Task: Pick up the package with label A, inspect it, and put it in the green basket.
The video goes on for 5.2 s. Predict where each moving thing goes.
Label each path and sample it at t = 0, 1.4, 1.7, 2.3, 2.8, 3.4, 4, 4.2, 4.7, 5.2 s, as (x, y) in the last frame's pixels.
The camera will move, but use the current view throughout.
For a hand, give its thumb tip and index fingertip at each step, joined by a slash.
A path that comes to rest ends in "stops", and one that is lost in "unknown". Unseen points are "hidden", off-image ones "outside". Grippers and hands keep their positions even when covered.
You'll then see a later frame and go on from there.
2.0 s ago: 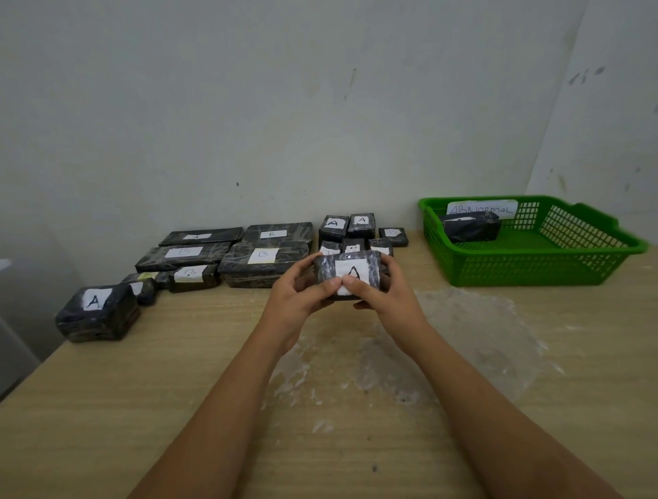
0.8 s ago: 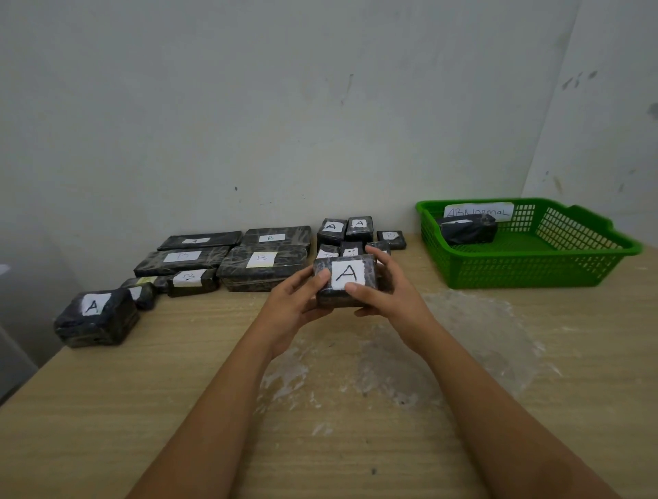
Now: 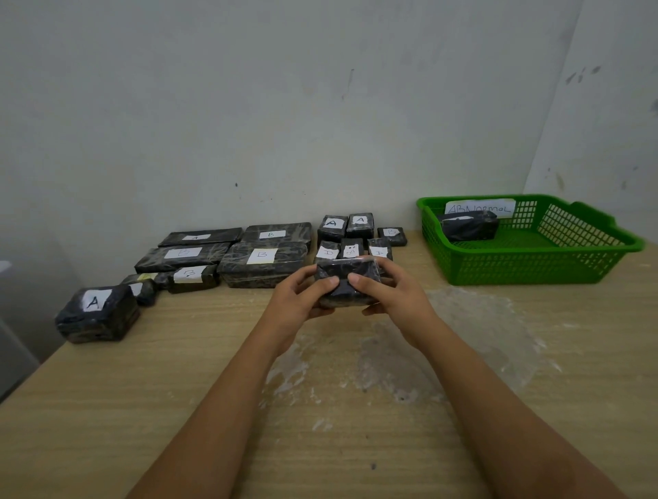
left hand: (334, 280)/(332, 271) (336, 275)/(331, 269) (327, 266)/(330, 273) (329, 283)/(330, 271) (328, 273)/(324, 266) (334, 275)/(331, 270) (339, 278)/(329, 274) (338, 273)/(329, 278) (339, 270)/(332, 274) (339, 279)/(333, 276)

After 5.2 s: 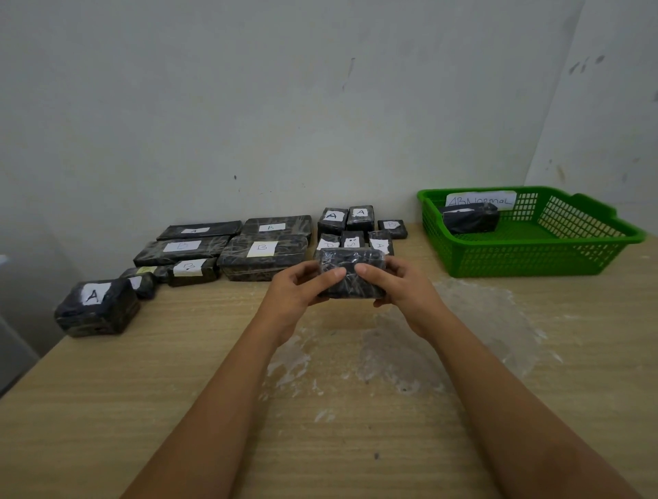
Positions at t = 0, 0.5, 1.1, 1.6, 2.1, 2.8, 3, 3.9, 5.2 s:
black wrapped package labeled A: (352, 273) (345, 273) (347, 274) (348, 278) (346, 280) (342, 286) (344, 287) (344, 278) (345, 283)
left hand: (341, 271)/(335, 268) (334, 271)/(335, 274) (334, 265)/(335, 265) (338, 279)/(334, 273) (329, 274)/(332, 277) (334, 280)/(329, 272) (336, 282)/(331, 274) (334, 262)/(337, 268) (345, 271)/(346, 276)
right hand: (358, 267)/(359, 265) (352, 274)/(358, 259) (359, 274)/(369, 268) (352, 274)/(363, 267) (352, 274)/(362, 276) (351, 272)/(358, 286) (352, 280)/(364, 290) (354, 263)/(354, 266) (352, 263)/(346, 267)

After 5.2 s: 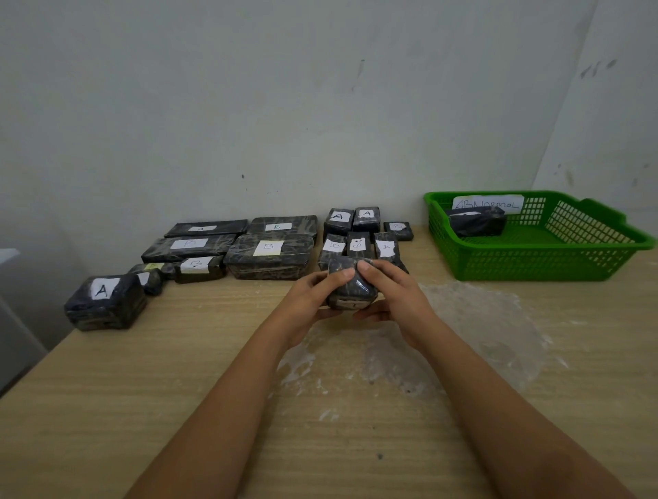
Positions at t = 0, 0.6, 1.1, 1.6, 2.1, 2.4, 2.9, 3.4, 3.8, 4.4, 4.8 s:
black wrapped package labeled A: (352, 284) (350, 282) (345, 289) (353, 282) (342, 270) (351, 279) (354, 281) (362, 276) (356, 275) (357, 276) (351, 278)
left hand: (351, 271)/(352, 276) (356, 268)/(354, 277) (345, 267)/(341, 273) (351, 265)/(335, 249) (344, 263)/(337, 259) (351, 270)/(344, 265) (346, 269)/(342, 269) (350, 273)/(342, 263) (351, 263)/(335, 262) (351, 264)/(350, 270) (345, 262)/(347, 269)
right hand: (359, 264)/(353, 268) (359, 264)/(355, 265) (373, 252)/(349, 274) (364, 261)/(368, 264) (353, 266)/(361, 258) (356, 269)/(362, 262) (362, 260)/(360, 269) (372, 255)/(363, 263) (358, 271)/(360, 263) (366, 257)/(358, 264) (359, 264)/(357, 264)

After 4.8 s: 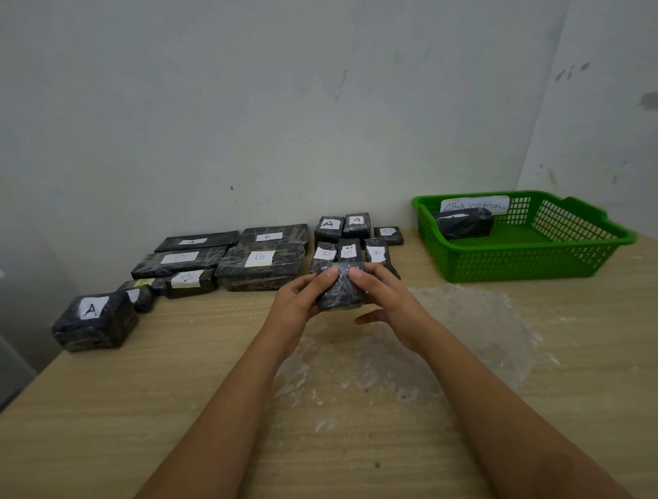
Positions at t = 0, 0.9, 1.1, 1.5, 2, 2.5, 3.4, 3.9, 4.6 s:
black wrapped package labeled A: (341, 286) (352, 295) (350, 292) (342, 289) (358, 279) (444, 245) (522, 197) (515, 213) (515, 217)
left hand: (335, 270)/(338, 276) (338, 305)/(336, 286) (339, 290)/(328, 267) (325, 282)/(323, 278) (343, 267)/(335, 265) (431, 234)/(416, 236) (501, 200)/(461, 190) (490, 225)/(448, 196) (438, 208)/(427, 197)
right hand: (349, 271)/(348, 271) (363, 264)/(361, 265) (361, 275)/(367, 263) (349, 278)/(354, 271) (368, 262)/(367, 265) (457, 229)/(459, 229) (530, 199)/(536, 188) (525, 212)/(530, 204) (534, 160)/(536, 156)

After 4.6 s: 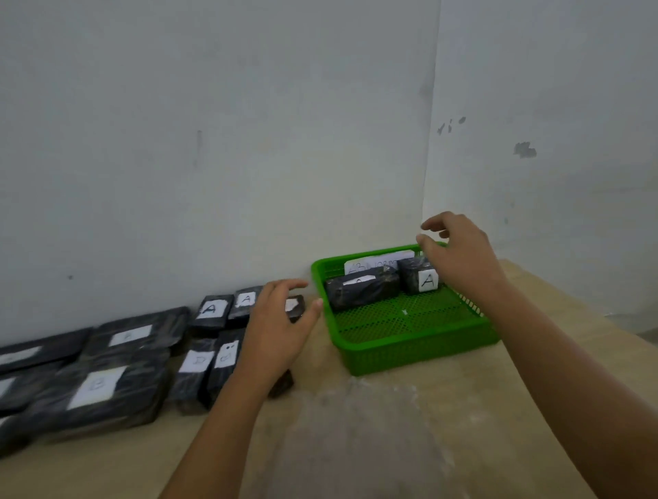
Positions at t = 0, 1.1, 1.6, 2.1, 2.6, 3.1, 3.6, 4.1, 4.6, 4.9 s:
black wrapped package labeled A: outside outside outside outside (194, 444) (191, 448) (195, 454) (189, 461) (182, 467) (182, 478)
left hand: (320, 301)/(309, 284) outside outside (18, 497)/(2, 445) (161, 438)/(161, 416) (169, 460)/(155, 419) (179, 475)/(158, 428) (154, 473)/(157, 429) (151, 444)/(156, 439) (161, 443)/(161, 442)
right hand: (420, 235)/(422, 228) outside outside outside/(76, 440) (189, 442)/(221, 400) (187, 465)/(217, 404) (188, 474)/(218, 413) (188, 475)/(218, 420) (184, 460)/(210, 429) (177, 453)/(206, 450)

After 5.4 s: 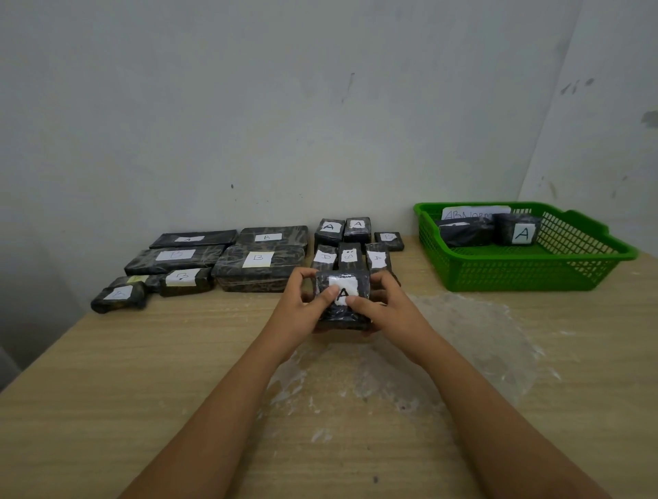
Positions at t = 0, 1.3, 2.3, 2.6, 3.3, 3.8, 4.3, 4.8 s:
black wrapped package labeled A: (342, 299) (344, 296) (348, 291) (350, 290) (349, 282) (347, 283) (345, 284) (352, 286)
left hand: (338, 282)/(323, 272) (336, 282)/(324, 265) (343, 286)/(329, 271) (352, 297)/(332, 272) (351, 301)/(330, 272) (347, 303)/(325, 266) (335, 280)/(331, 278) (340, 286)/(334, 276)
right hand: (345, 295)/(357, 284) (350, 288)/(363, 285) (351, 288)/(363, 272) (354, 286)/(366, 274) (352, 284)/(365, 263) (347, 300)/(364, 262) (342, 300)/(363, 251) (363, 274)/(364, 281)

